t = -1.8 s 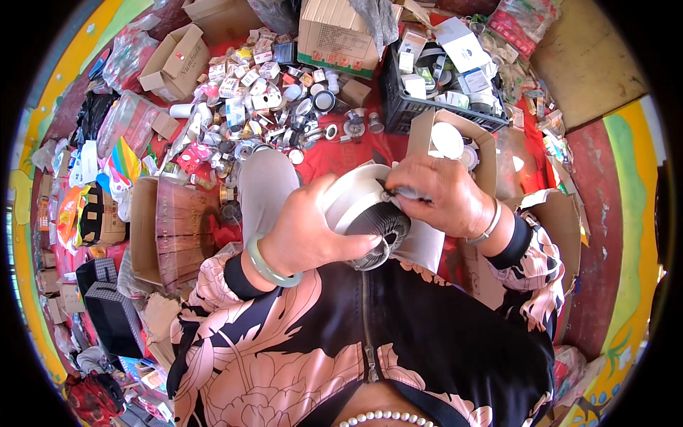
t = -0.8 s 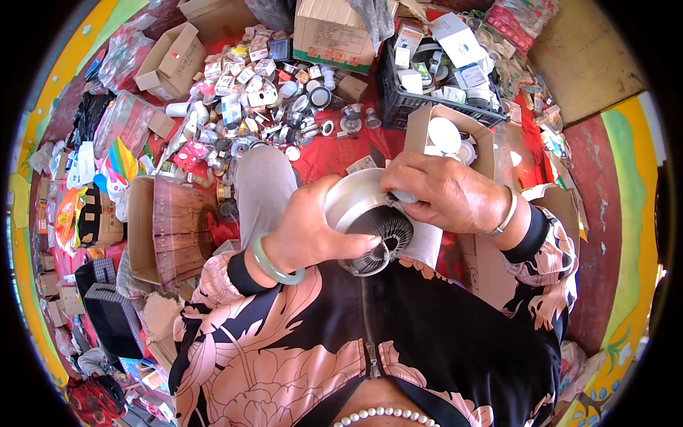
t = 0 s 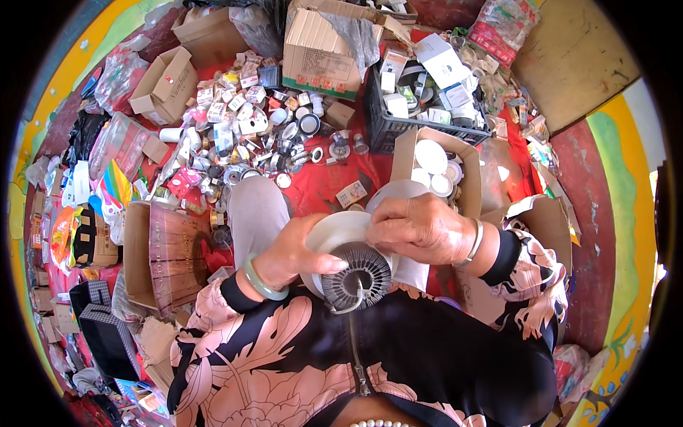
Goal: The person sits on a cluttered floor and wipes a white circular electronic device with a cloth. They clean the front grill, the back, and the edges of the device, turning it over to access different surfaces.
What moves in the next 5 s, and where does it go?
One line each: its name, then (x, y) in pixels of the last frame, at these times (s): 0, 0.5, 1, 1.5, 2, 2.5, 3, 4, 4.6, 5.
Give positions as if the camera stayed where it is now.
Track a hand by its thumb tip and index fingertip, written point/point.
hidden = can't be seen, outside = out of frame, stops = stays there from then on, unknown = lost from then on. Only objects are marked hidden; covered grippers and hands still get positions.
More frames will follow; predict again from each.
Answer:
white round downlight with black finned heat sink: (350, 259) (347, 269) (348, 272) (341, 253) (338, 244) (347, 253) (325, 237) (346, 246) (344, 250) (346, 256)
small grey-white wiping cloth: (376, 237) (382, 233) (383, 258) (434, 260) (383, 229) (374, 234) (411, 217) (388, 219) (374, 231) (378, 233)
left hand: (342, 265)/(357, 231) (341, 267)/(364, 241) (347, 273)/(362, 247) (333, 264)/(341, 224) (335, 260)/(329, 222) (349, 267)/(341, 232) (315, 241)/(320, 206) (348, 264)/(343, 225) (345, 260)/(340, 226) (348, 259)/(351, 228)
right hand: (386, 244)/(373, 241) (408, 258)/(387, 251) (408, 269)/(396, 261) (429, 251)/(425, 247) (386, 231)/(384, 220) (379, 235)/(378, 228) (410, 217)/(405, 210) (384, 210)/(384, 202) (386, 234)/(378, 231) (380, 233)/(375, 229)

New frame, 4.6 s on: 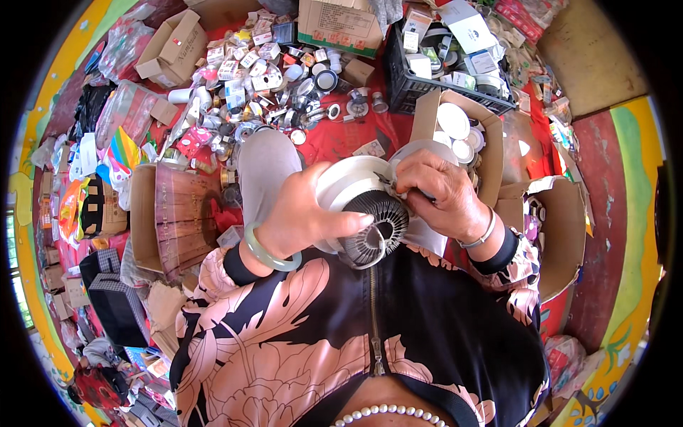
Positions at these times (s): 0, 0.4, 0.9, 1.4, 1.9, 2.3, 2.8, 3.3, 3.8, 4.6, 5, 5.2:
white round downlight with black finned heat sink: (364, 209) (366, 216) (369, 215) (333, 185) (344, 199) (326, 163) (322, 141) (329, 138) (336, 140) (340, 139) (342, 140) (330, 127)
small grey-white wiping cloth: (398, 190) (402, 192) (390, 159) (500, 139) (373, 164) (452, 121) (367, 138) (384, 155) (366, 185) (387, 166) (402, 150) (409, 143)
left hand: (366, 221)/(361, 183) (369, 219)/(373, 185) (371, 212)/(379, 183) (317, 177)/(329, 151) (334, 206)/(342, 156) (285, 153)/(303, 127) (280, 125)/(291, 118) (284, 124)/(299, 114) (297, 122)/(314, 112) (296, 122)/(311, 113) (295, 125)/(310, 115) (280, 119)/(297, 107)
right hand: (410, 195)/(403, 191) (404, 192)/(400, 188) (387, 157)/(383, 148) (510, 124)/(512, 113) (399, 187)/(386, 174) (461, 124)/(455, 112) (374, 149)/(367, 127) (383, 157)/(378, 146) (382, 177)/(371, 164) (386, 180)/(378, 168) (414, 140)/(404, 127) (415, 129)/(413, 123)

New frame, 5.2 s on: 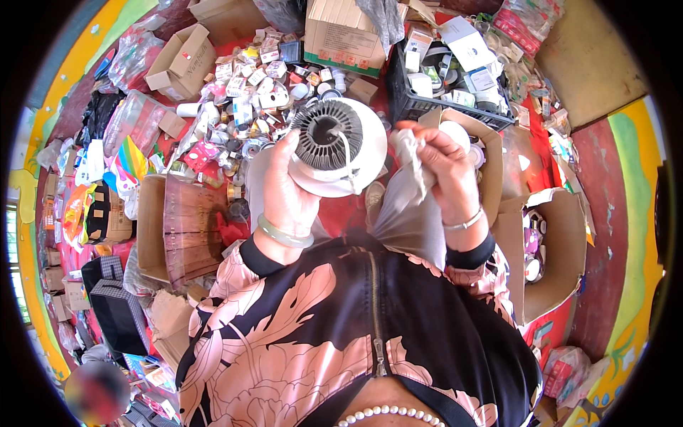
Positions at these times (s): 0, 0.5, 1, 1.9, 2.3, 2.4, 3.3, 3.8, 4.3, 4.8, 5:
white round downlight with black finned heat sink: (335, 145) (350, 170) (345, 148) (328, 131) (338, 136) (341, 133) (349, 165) (366, 201) (351, 189) (371, 198) (335, 172)
small grey-white wiping cloth: (409, 160) (406, 179) (387, 170) (343, 187) (385, 172) (391, 171) (409, 167) (366, 205) (433, 192) (395, 156) (470, 150)
left hand: (289, 137)/(304, 126) (302, 130)/(336, 127) (297, 137)/(323, 126) (282, 137)/(308, 119) (293, 141)/(317, 121) (295, 144)/(313, 122) (281, 171)/(309, 146) (339, 190)/(357, 185) (285, 180)/(316, 156) (325, 181)/(349, 172) (268, 159)/(303, 141)
right hand: (415, 147)/(412, 141) (395, 149)/(391, 141) (399, 149)/(399, 140) (350, 184)/(346, 169) (392, 149)/(396, 138) (399, 145)/(403, 136) (418, 170)/(422, 164) (403, 212)/(394, 199) (451, 178)/(456, 171) (425, 160)/(419, 143) (478, 135)/(480, 124)

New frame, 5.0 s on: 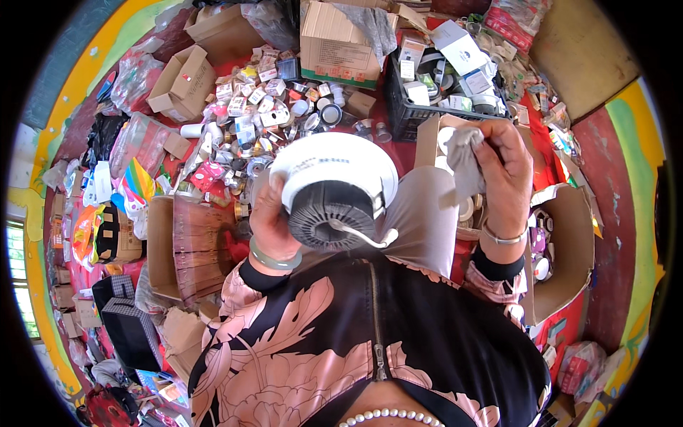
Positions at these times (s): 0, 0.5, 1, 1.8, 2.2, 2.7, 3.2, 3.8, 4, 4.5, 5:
white round downlight with black finned heat sink: (334, 189) (341, 189) (339, 177) (323, 168) (345, 176) (330, 161) (388, 150) (417, 156) (422, 159) (412, 155) (396, 170)
small grey-white wiping cloth: (463, 158) (396, 189) (415, 180) (379, 160) (397, 181) (453, 194) (454, 235) (448, 235) (448, 228) (439, 220) (429, 212)
left hand: (270, 179)/(303, 160) (282, 178)/(308, 161) (286, 171)/(308, 155) (271, 171)/(289, 152) (297, 170)/(320, 156) (289, 155)/(309, 140) (373, 186)/(396, 175) (377, 165)/(392, 128) (389, 139)/(408, 134) (374, 145)/(398, 146) (356, 154)/(379, 148)
right hand: (470, 142)/(471, 131) (408, 177)/(403, 169) (433, 165)/(430, 158) (409, 175)/(402, 136) (398, 175)/(391, 159) (460, 165)/(450, 174) (453, 171)/(420, 181) (442, 186)/(427, 194) (451, 189)/(440, 192) (378, 194)/(392, 148) (436, 192)/(430, 173)

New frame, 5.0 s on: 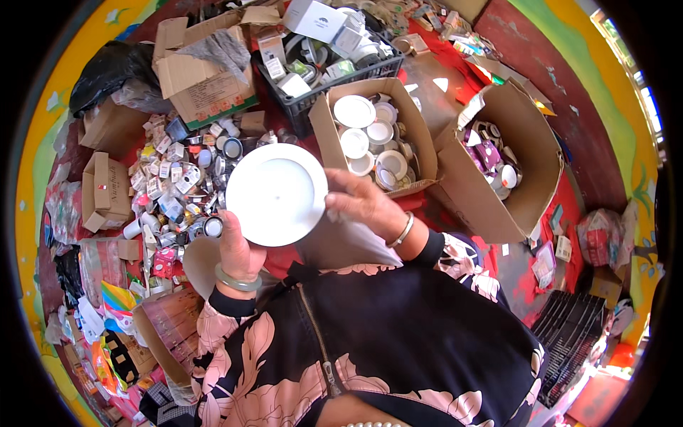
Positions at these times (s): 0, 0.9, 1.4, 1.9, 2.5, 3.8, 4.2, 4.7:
white round downlight with black finned heat sink: (276, 194) (371, 162) (387, 141) (410, 171) (414, 170) hidden hidden hidden
small white and blue carton: (171, 207) (171, 207) (171, 207) (171, 207) (171, 207) (171, 207) (171, 207) (180, 193)
left hand: (223, 211)/(256, 179) (193, 194)/(211, 183) (194, 229)/(211, 217) (198, 242)/(214, 229) (178, 262)/(193, 244) (121, 235)/(126, 227) (170, 207)/(162, 210) (184, 201)/(166, 199)
right hand: (329, 191)/(319, 171) (384, 155)/(387, 157) (402, 141)/(400, 142) (419, 149)/(420, 146) (411, 191)/(413, 152) (234, 190)/(238, 186) (230, 197)/(232, 194) (220, 191)/(217, 189)

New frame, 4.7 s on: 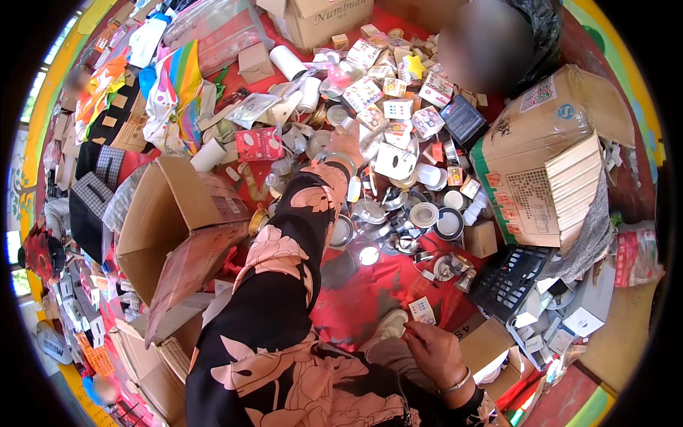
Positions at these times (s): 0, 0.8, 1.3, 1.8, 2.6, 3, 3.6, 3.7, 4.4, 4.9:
small grey-white wiping cloth: hidden hidden hidden hidden (452, 366) (462, 416) (440, 379) (483, 358) (386, 400) (452, 369)
small white and blue carton: (368, 139) (370, 266) (351, 278) stops
white round downlight: hidden (334, 174) hidden hidden (391, 231) (380, 398) (398, 393) (418, 384) (415, 394) (404, 366)
left hand: (360, 156)/(353, 121) (350, 285)/(379, 276) (351, 164)/(342, 150) (344, 169)/(337, 155) (380, 224)/(395, 193) (309, 388)/(411, 375) (408, 349)/(445, 346) (408, 341)/(448, 341) (381, 356)/(439, 360) (374, 326)/(428, 321)
right hand: (408, 338)/(410, 324) (392, 365)/(393, 351) (402, 340)/(402, 327) (410, 332)/(409, 318) (463, 363)/(462, 354) (473, 416)/(478, 407) (434, 381)/(482, 366) (460, 359)/(499, 343) (382, 398)/(445, 386) (422, 381)/(480, 355)

